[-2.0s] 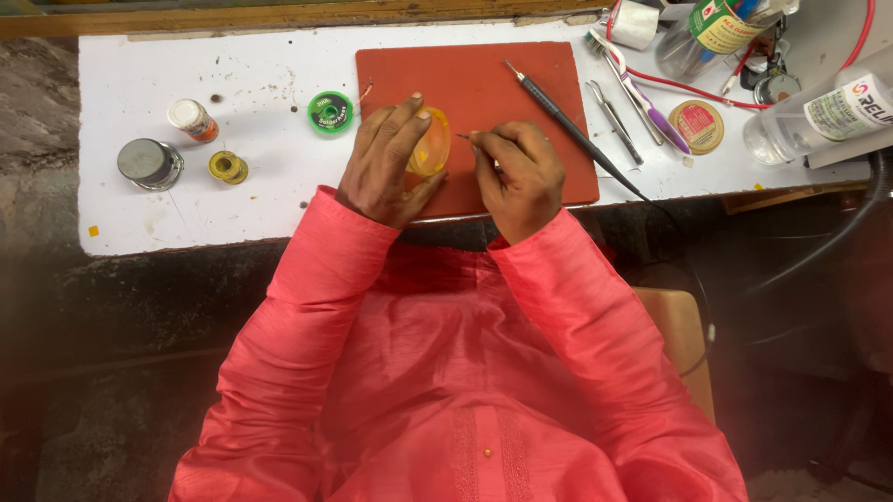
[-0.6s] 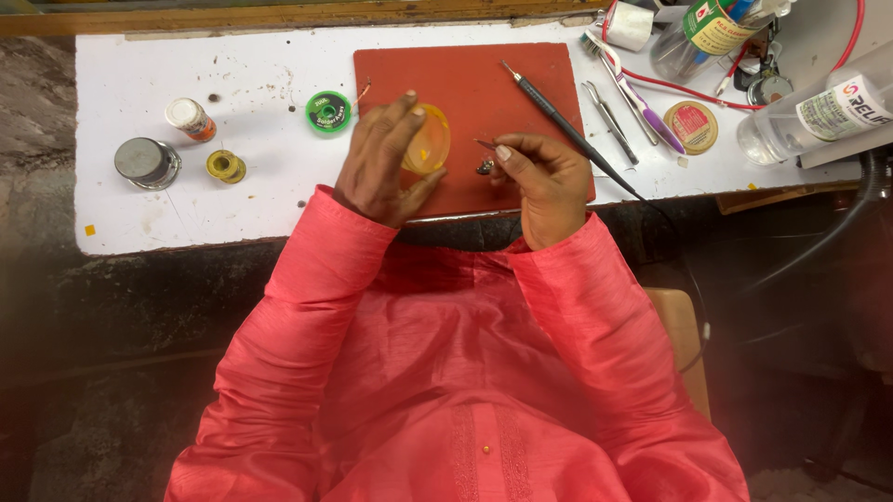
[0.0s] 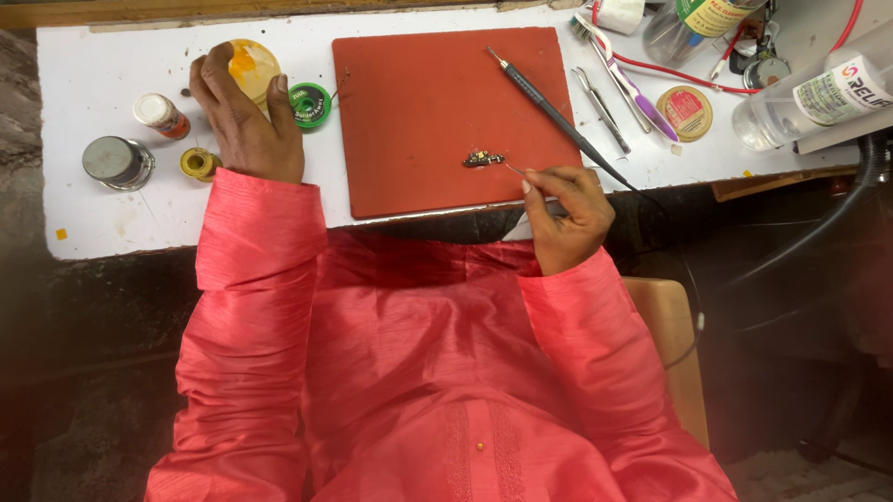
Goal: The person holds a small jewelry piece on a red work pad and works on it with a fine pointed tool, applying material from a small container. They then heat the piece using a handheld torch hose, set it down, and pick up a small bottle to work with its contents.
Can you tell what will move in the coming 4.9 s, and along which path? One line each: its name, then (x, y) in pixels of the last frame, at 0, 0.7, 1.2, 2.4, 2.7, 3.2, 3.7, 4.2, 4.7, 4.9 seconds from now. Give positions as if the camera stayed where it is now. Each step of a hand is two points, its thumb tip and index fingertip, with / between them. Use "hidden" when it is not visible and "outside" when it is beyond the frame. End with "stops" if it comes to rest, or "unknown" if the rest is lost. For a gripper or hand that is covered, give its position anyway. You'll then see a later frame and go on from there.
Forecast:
left hand: (276, 69)/(220, 35) (465, 168)/(455, 145) (474, 173)/(469, 159) stops
right hand: (528, 183)/(533, 171) (515, 182)/(515, 169) (514, 185)/(510, 174) (519, 184)/(517, 175) (519, 185)/(517, 178) (521, 184)/(518, 177) (513, 182)/(509, 172) stops

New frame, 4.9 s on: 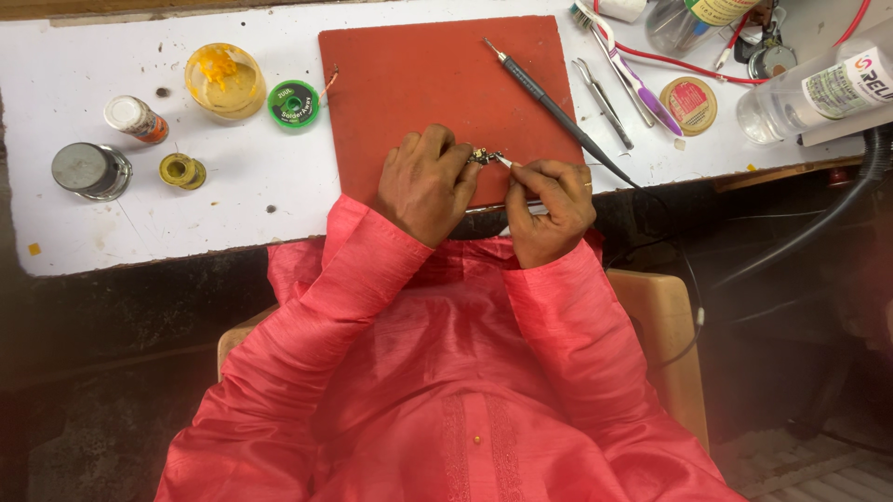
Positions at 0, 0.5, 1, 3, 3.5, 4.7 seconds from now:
small steel scalpel blade: (505, 160) (510, 163) (503, 161) (243, 39) (537, 151) (506, 163)
right hand: (515, 176)/(513, 168) (521, 177)/(520, 168) (515, 177)/(513, 168) (234, 13)/outside (549, 162)/(555, 151) (519, 175)/(518, 171)

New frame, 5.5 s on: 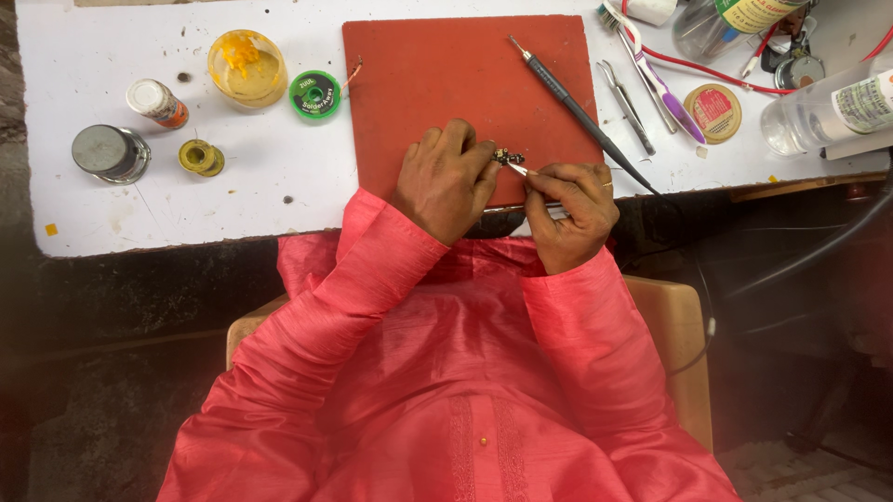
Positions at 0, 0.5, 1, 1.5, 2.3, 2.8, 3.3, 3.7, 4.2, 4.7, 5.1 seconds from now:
small steel scalpel blade: (518, 169) (529, 165) (528, 166) (586, 159) (579, 42) stops
small dark circuit board piece: (505, 158) (504, 156) (505, 156) (503, 157) (503, 157) (490, 159) (485, 156) (486, 157) (490, 156) (505, 159) (505, 159)
tiny metal connector piece: hidden hidden hidden hidden hidden hidden hidden hidden hidden (579, 195) (509, 172)
left hand: (493, 169)/(489, 150) (493, 169)/(489, 152) (492, 169)/(488, 153) (491, 169)/(487, 155) (489, 169)/(484, 155) (469, 168)/(465, 148) (459, 163)/(456, 143) (462, 164)/(459, 145) (470, 164)/(466, 142) (477, 166)/(481, 155) (496, 185)/(502, 172)
right hand: (532, 180)/(529, 176) (540, 179)/(541, 172) (540, 179)/(539, 175) (595, 165)/(601, 161) (589, 28)/(595, 15) outside (812, 208)/(826, 184) (799, 145)/(807, 122) (807, 144)/(813, 136) (602, 195)/(590, 196) (524, 174)/(514, 174)

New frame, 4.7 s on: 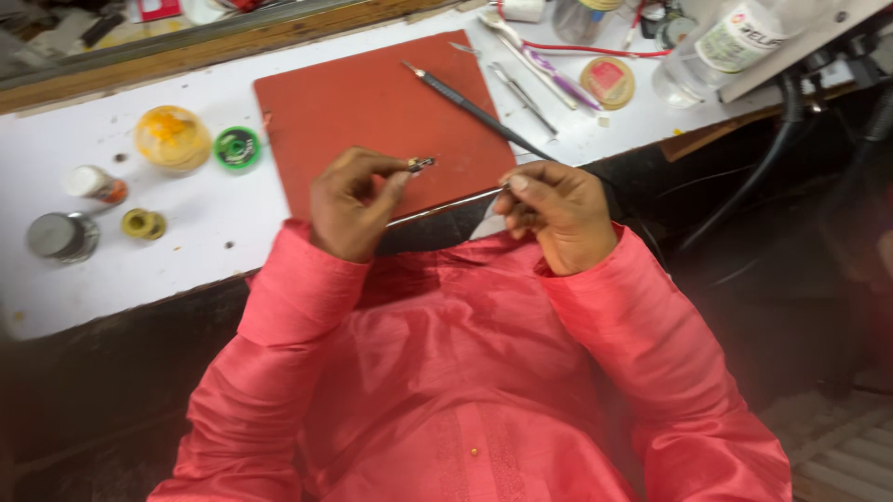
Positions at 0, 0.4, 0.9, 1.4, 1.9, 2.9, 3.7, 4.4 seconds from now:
dark corded soldering iron: (472, 109) (472, 109) (472, 109) (472, 109) (480, 109) (397, 171) (498, 137) (439, 174)
tiny metal connector piece: (504, 183) (431, 175) (417, 165) (417, 169) (405, 159) (408, 164) (407, 171) (430, 181)
left hand: (404, 177)/(405, 166) (421, 189)/(424, 176) (410, 178)/(411, 175) (412, 175)/(418, 178) (397, 164)/(403, 164) (399, 172)/(407, 171) (397, 174)/(408, 176) (410, 180)/(424, 185)
right hand: (523, 178)/(514, 181) (447, 175)/(440, 177) (430, 167)/(425, 173) (424, 162)/(418, 164) (499, 133)/(509, 116) (397, 285)/(407, 279) (550, 194)/(517, 153) (438, 195)/(449, 181)

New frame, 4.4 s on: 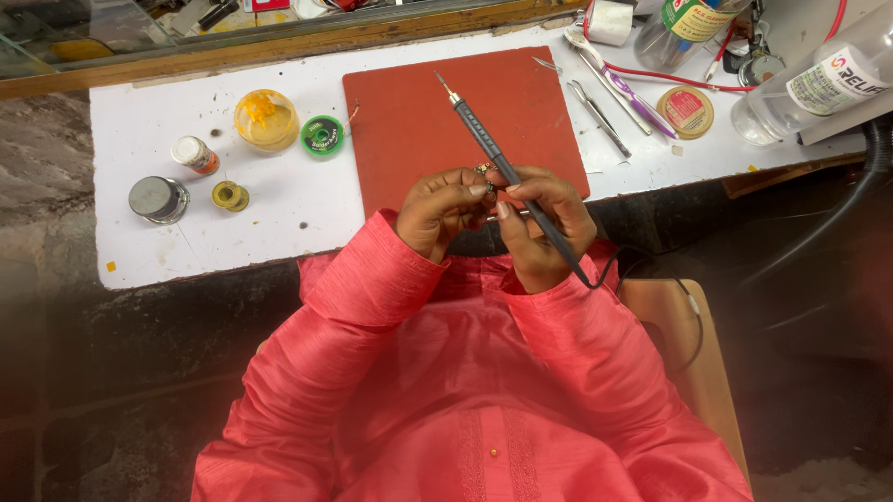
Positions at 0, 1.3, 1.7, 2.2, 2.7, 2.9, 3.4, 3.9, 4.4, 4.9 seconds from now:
dark corded soldering iron: (515, 181) (519, 177) (547, 171) (566, 204) (553, 183) stops
tiny metal connector piece: (493, 188) (497, 191) (476, 170) (448, 153) (449, 157) stops
left hand: (474, 185)/(487, 192) (485, 188)/(485, 198) (467, 172)/(473, 173) (444, 157)/(445, 160) (444, 161)/(446, 163) stops
right hand: (504, 202)/(518, 189) (508, 190)/(525, 176) (565, 183)/(562, 170) (577, 199)/(577, 193) (533, 183)/(541, 168) (532, 177)/(539, 164) stops

